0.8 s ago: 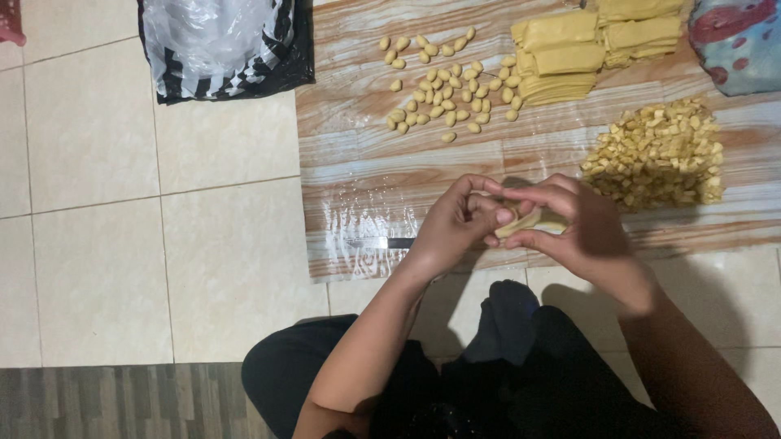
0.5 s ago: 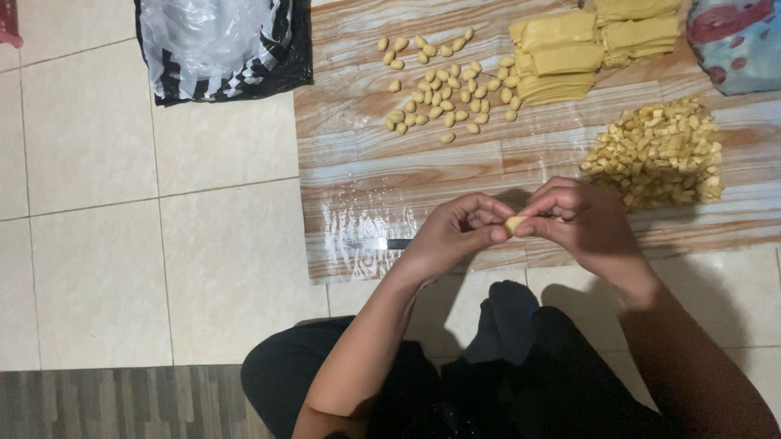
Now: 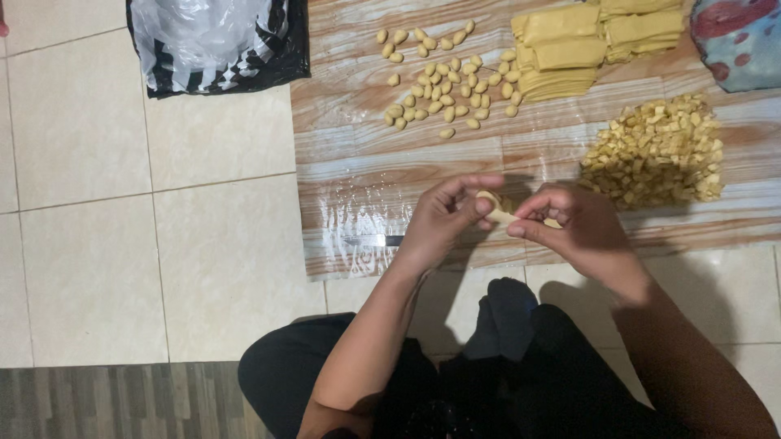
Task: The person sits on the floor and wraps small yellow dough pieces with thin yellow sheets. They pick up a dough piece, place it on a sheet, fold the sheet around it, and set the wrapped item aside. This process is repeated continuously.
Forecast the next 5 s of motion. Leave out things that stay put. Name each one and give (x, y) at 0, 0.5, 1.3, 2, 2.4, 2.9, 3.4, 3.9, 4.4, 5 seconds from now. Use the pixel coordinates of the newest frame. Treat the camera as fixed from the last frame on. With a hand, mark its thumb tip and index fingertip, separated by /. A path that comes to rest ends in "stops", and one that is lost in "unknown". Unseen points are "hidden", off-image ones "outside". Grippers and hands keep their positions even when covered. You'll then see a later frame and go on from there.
thin yellow dough strip: (500, 216) (510, 211) (513, 207) (508, 206) (523, 218) (504, 213) (501, 221) (497, 216) (493, 212) (507, 192)
small oval wrapped dough piece: hidden hidden hidden (505, 204) (497, 223) (502, 211) (495, 221) (427, 161) (365, 107) (365, 107)
left hand: (492, 202)/(501, 182) (467, 147)/(469, 116) (520, 218)/(515, 214) (522, 217)/(519, 199) (503, 209)/(495, 195) (506, 226)/(508, 207) (497, 212)/(490, 201) (476, 168)/(483, 157) (497, 227)/(499, 214) (516, 206)/(506, 193)
right hand: (510, 229)/(518, 222) (517, 216)/(526, 214) (591, 138)/(591, 141) (511, 212)/(517, 179) (497, 237)/(503, 211) (510, 223)/(511, 199) (504, 226)/(508, 209) (503, 209)/(507, 205) (585, 141)/(598, 132) (521, 178)/(518, 173)

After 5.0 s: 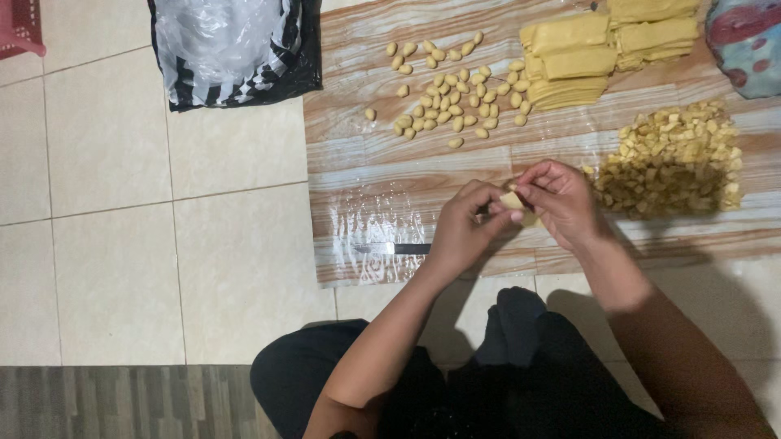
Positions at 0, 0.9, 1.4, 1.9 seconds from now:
thin yellow dough strip: (511, 201) (502, 231) hidden hidden
left hand: (520, 216)/(510, 202) (502, 218)/(496, 215) (500, 219)/(500, 195) (490, 222)/(490, 217)
right hand: (526, 186)/(523, 181) (506, 237)/(508, 222) (511, 228)/(501, 201) (497, 227)/(499, 217)

